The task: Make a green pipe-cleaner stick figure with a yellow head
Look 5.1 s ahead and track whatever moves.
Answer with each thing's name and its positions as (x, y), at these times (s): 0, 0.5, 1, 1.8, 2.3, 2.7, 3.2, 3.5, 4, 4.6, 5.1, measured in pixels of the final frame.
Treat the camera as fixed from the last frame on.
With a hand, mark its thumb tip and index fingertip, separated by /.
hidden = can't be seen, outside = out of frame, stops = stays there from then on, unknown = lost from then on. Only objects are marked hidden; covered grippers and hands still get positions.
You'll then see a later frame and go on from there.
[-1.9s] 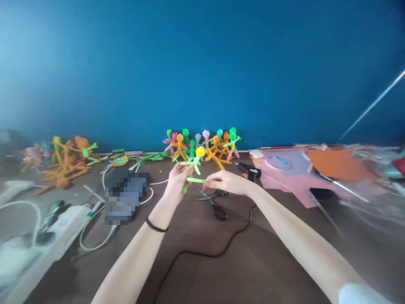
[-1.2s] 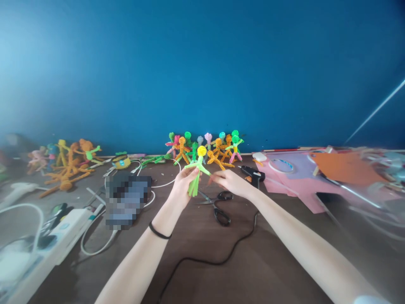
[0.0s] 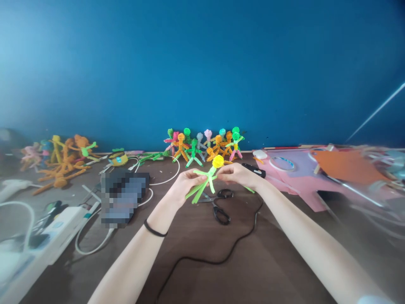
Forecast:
green pipe-cleaner figure with yellow head: (209, 176) (222, 200) (223, 202) (209, 187) (206, 176) (199, 166) (201, 164) (206, 169) (220, 185) (221, 193) (215, 187)
green pipe-cleaner strand: (230, 177) (229, 180) (233, 181) (229, 180) (228, 179) (223, 181) (225, 177) (226, 175) (231, 173) (228, 174) (222, 173)
left hand: (209, 178)/(205, 179) (224, 202)/(220, 200) (222, 204)/(219, 205) (210, 187)/(207, 188) (207, 177)/(204, 177) (200, 169)/(197, 168) (199, 168)/(198, 169) (205, 171)/(203, 173) (220, 187)/(217, 188) (221, 194)/(220, 193) (215, 188)/(214, 187)
right hand: (216, 178)/(216, 181) (219, 185)/(218, 187) (216, 185)/(218, 190) (212, 186)/(213, 191) (212, 183)/(210, 186) (212, 181)/(214, 184) (215, 178)/(219, 181) (218, 177)/(220, 179) (220, 178)/(218, 179) (219, 179)/(218, 180) (229, 168)/(219, 172)

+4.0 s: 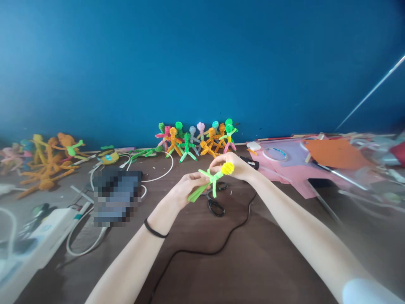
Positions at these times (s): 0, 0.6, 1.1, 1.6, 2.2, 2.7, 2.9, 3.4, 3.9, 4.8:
green pipe-cleaner figure with yellow head: (212, 179) (212, 187) (207, 181) (205, 179) (202, 183) (203, 180) (204, 180) (206, 174) (208, 159) (203, 170)
green pipe-cleaner strand: (223, 166) (219, 167) (213, 166) (209, 162) (203, 159) (185, 152) (188, 148) (200, 152) (185, 152) (187, 159)
left hand: (212, 180)/(209, 181) (213, 187)/(211, 186) (206, 182)/(206, 181) (208, 179)/(200, 172) (198, 177)/(197, 175) (196, 165)/(193, 170) (198, 166)/(195, 168) (210, 172)/(211, 175) (203, 166)/(204, 172) (206, 172)/(204, 174)
right hand: (211, 171)/(210, 173) (210, 173)/(210, 174) (221, 161)/(211, 165) (208, 179)/(209, 181) (205, 185)/(205, 186) (206, 181)/(210, 184) (206, 181)/(210, 184) (206, 175)/(215, 177) (209, 161)/(215, 166) (207, 172)/(211, 174)

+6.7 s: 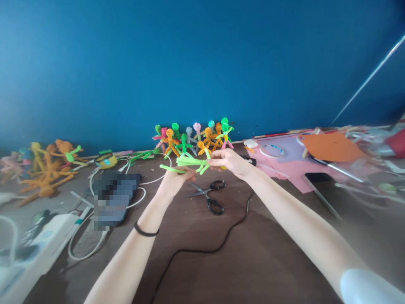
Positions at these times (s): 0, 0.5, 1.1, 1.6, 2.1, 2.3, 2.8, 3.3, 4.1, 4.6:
green pipe-cleaner figure with yellow head: (202, 162) (201, 178) (201, 186) (203, 175) (202, 162) (202, 159) (200, 175) (200, 186) (202, 174) (202, 159)
green pipe-cleaner strand: (175, 171) (175, 171) (176, 170) (182, 171) (176, 168) (173, 168) (174, 171) (177, 169) (188, 175) (181, 172)
left hand: (197, 171)/(195, 176) (195, 175)/(192, 177) (196, 175)/(192, 183) (202, 174)/(201, 184) (199, 169)/(199, 171) (196, 169)/(195, 170) (195, 177)/(193, 179) (195, 179)/(193, 180) (200, 174)/(200, 180) (198, 169)/(199, 167)
right hand: (205, 164)/(211, 167) (203, 179)/(209, 181) (205, 186)/(211, 188) (202, 175)/(213, 177) (204, 162)/(214, 167) (206, 161)/(214, 165) (203, 175)/(209, 178) (203, 186)/(210, 188) (201, 173)/(211, 176) (205, 158)/(213, 164)

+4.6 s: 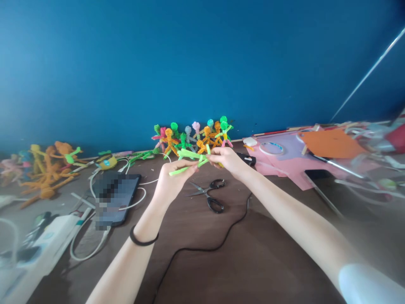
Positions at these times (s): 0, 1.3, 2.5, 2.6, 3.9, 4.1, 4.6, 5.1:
green pipe-cleaner figure with yellow head: (201, 158) (199, 185) (201, 162) (201, 162) (200, 187) (199, 188) (199, 180) (201, 166)
green pipe-cleaner strand: (180, 171) (180, 169) (187, 169) (185, 168) (184, 174) (187, 175) (190, 170) (192, 171)
left hand: (197, 168)/(199, 166) (195, 176)/(194, 175) (199, 170)/(200, 169) (199, 169)/(199, 168) (195, 181)/(193, 181) (196, 182)/(194, 182) (197, 177)/(196, 180) (195, 173)/(199, 171)
right hand: (204, 157)/(213, 163) (203, 185)/(210, 185) (203, 162)/(213, 166) (203, 161)/(212, 166) (204, 186)/(210, 187) (203, 188)/(208, 190) (200, 182)/(209, 184) (201, 165)/(211, 170)

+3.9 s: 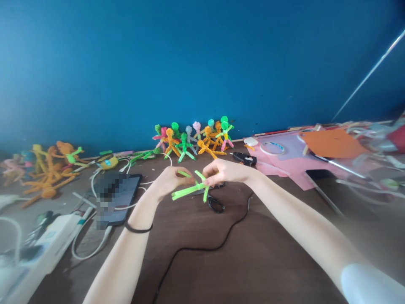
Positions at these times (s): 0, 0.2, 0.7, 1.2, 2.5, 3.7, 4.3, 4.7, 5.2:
green pipe-cleaner figure with yellow head: (200, 187) (200, 188) (200, 180) (202, 165) (199, 185) (200, 177) (200, 164) (199, 165) (197, 172)
green pipe-cleaner strand: (185, 174) (187, 175) (191, 170) (192, 170) (196, 180) (197, 173) (198, 166) (197, 166) (196, 173)
left hand: (196, 181)/(194, 181) (197, 182)/(194, 182) (197, 177)/(196, 179) (196, 172)/(199, 171) (198, 178)/(196, 177) (199, 173)/(196, 172) (201, 171)/(197, 172) (202, 176)/(197, 177) (201, 180)/(199, 176)
right hand: (204, 186)/(210, 187) (203, 188)/(208, 189) (201, 182)/(210, 183) (201, 165)/(212, 170) (203, 184)/(210, 186) (202, 178)/(210, 181) (203, 164)/(212, 168) (202, 165)/(210, 168) (201, 173)/(208, 175)

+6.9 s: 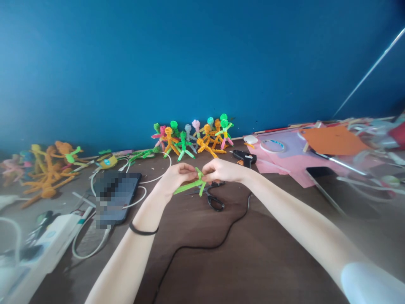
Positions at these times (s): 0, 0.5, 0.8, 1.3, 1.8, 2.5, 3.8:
green pipe-cleaner figure with yellow head: (198, 182) (199, 183) (201, 183) (201, 183) (197, 176) (190, 166) (194, 160)
green pipe-cleaner strand: (197, 182) (198, 182) (200, 183) (201, 183) (196, 177) (189, 168) (193, 162)
left hand: (200, 174)/(194, 172) (203, 179)/(197, 175) (204, 182)/(199, 178) (205, 184)/(198, 181) (204, 177)/(194, 176) (196, 167)/(186, 167) (199, 164)/(191, 162)
right hand: (202, 181)/(209, 184) (204, 182)/(209, 185) (205, 182)/(208, 184) (205, 183)/(208, 185) (201, 169)/(199, 168) (200, 170)/(203, 172) (194, 166)/(202, 164)

